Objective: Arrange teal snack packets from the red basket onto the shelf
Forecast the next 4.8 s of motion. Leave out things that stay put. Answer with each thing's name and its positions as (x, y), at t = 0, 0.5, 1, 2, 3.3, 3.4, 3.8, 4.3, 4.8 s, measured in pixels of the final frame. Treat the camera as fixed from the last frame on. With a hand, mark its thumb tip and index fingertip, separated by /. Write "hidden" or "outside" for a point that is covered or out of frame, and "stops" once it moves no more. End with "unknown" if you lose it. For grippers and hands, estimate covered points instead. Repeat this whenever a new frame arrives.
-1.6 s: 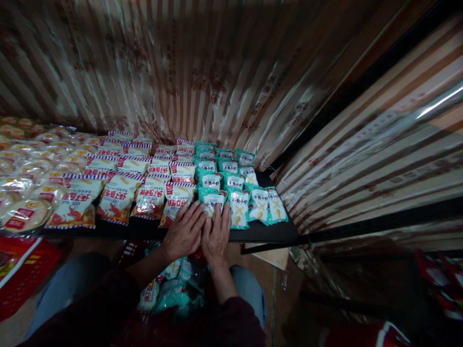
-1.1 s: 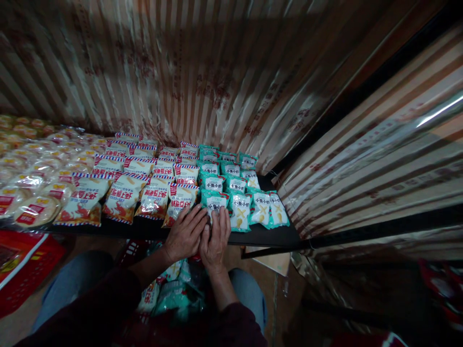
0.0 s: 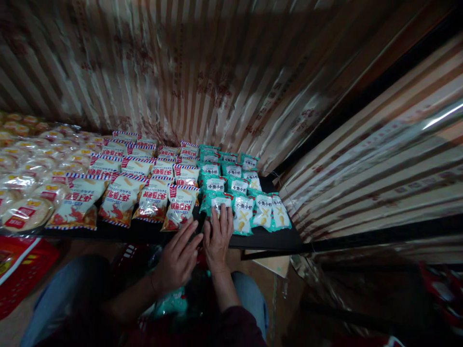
left hand: (192, 250)/(203, 233) (214, 228)/(207, 206) (215, 216)/(205, 196) (216, 217)/(207, 199) (221, 219)/(214, 200) (221, 219)/(214, 201) (224, 222)/(217, 202) (226, 224)/(226, 206) (225, 224)/(226, 207)
right hand: (208, 223)/(212, 208) (215, 226)/(226, 212) (215, 222)/(222, 208) (219, 223)/(228, 208) (243, 227)/(242, 213) (243, 225)/(242, 213) (238, 221)/(245, 213) (236, 222)/(244, 212) (232, 223)/(233, 212)

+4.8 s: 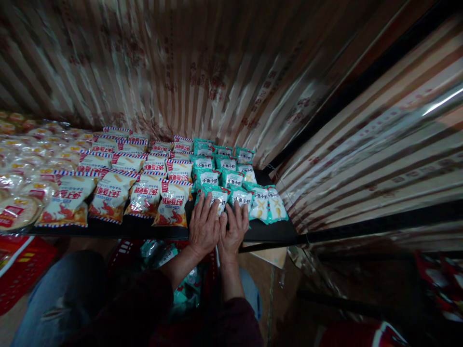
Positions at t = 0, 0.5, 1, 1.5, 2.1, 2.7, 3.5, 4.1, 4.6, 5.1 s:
left hand: (218, 218)/(219, 200) (216, 220)/(219, 204) (193, 230)/(201, 216) (164, 232)/(168, 216) (162, 231)/(170, 219) (166, 227)/(175, 213) (167, 228)/(174, 210) (166, 229)/(173, 211) (167, 230)/(174, 211) (172, 233)/(180, 213)
right hand: (225, 216)/(226, 206) (224, 218)/(228, 206) (204, 229)/(197, 213) (174, 225)/(177, 207) (175, 224)/(175, 215) (178, 217)/(181, 200) (177, 218)/(176, 199) (176, 218)/(175, 200) (183, 241)/(179, 220) (213, 240)/(218, 221)

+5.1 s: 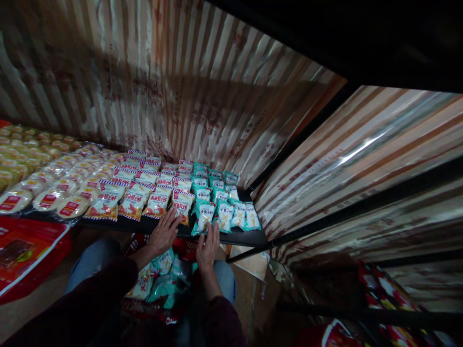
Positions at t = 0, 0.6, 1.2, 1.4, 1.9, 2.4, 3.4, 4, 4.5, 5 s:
teal snack packet: (203, 218) (203, 218) (205, 216) (205, 215) (205, 210) (206, 210) (205, 211) (205, 208) (206, 210) (204, 212)
left hand: (176, 229)/(182, 215) (190, 237)/(197, 223) (201, 229)/(199, 213) (202, 227)/(198, 211) (201, 223)/(198, 207) (202, 219)/(197, 205) (202, 219)/(198, 207) (202, 214)/(197, 204) (201, 217)/(194, 203) (203, 226)/(201, 214)
right hand: (204, 235)/(208, 222) (204, 233)/(209, 222) (205, 231)/(214, 221) (205, 230)/(214, 220) (206, 225)/(213, 216) (206, 221)/(214, 210) (205, 221)/(216, 208) (203, 217)/(216, 202) (204, 218)/(217, 205) (207, 226)/(213, 213)

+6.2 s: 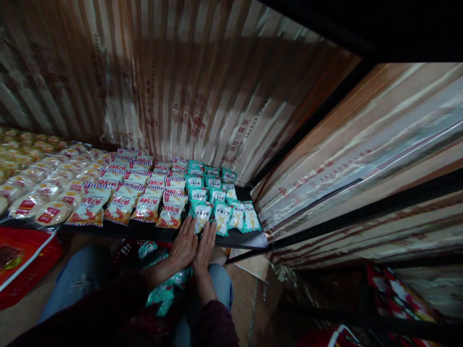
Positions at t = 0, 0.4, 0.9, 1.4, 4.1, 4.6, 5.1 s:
teal snack packet: hidden hidden hidden (174, 271) hidden (166, 273) (157, 276)
left hand: (194, 236)/(196, 219) (193, 247)/(199, 232) (169, 267)/(181, 249) (138, 281)/(142, 272) (150, 266)/(149, 264) (149, 267)/(148, 267) (149, 261)/(149, 264)
right hand: (198, 235)/(209, 222) (196, 250)/(203, 234) (174, 268)/(177, 250) unknown

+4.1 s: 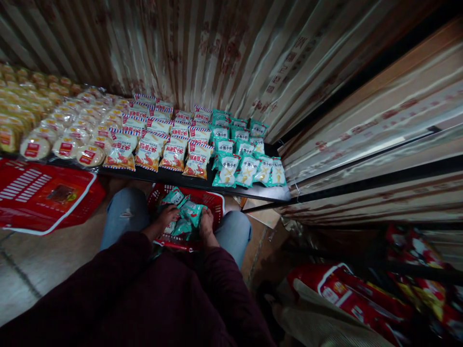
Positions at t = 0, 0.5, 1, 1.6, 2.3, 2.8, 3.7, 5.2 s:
left hand: (181, 208)/(178, 207) (179, 209)/(178, 209) (180, 204)/(179, 206) (187, 226)/(186, 210) (188, 225)/(186, 219) (187, 220)/(182, 215) (184, 195)/(189, 187) (206, 193)/(213, 182)

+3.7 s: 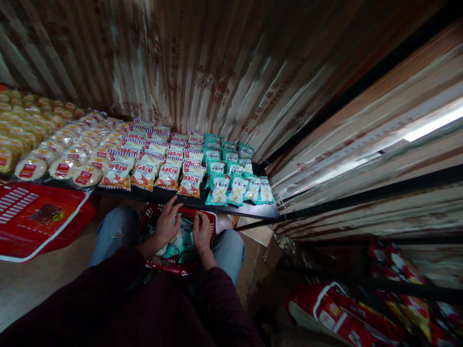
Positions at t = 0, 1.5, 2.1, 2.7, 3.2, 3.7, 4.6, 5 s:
left hand: (177, 216)/(183, 207) (199, 213)/(205, 202) (206, 210)/(213, 199) (206, 210)/(214, 200) (211, 201)/(217, 193) (193, 185)/(197, 174) (195, 183)/(196, 172) (187, 179)/(187, 168)
right hand: (198, 218)/(195, 213) (214, 206)/(218, 196) (217, 205)/(220, 195) (219, 204)/(222, 195) (220, 196)/(225, 185) (197, 188)/(196, 175) (189, 154)/(190, 149) (175, 148)/(174, 146)

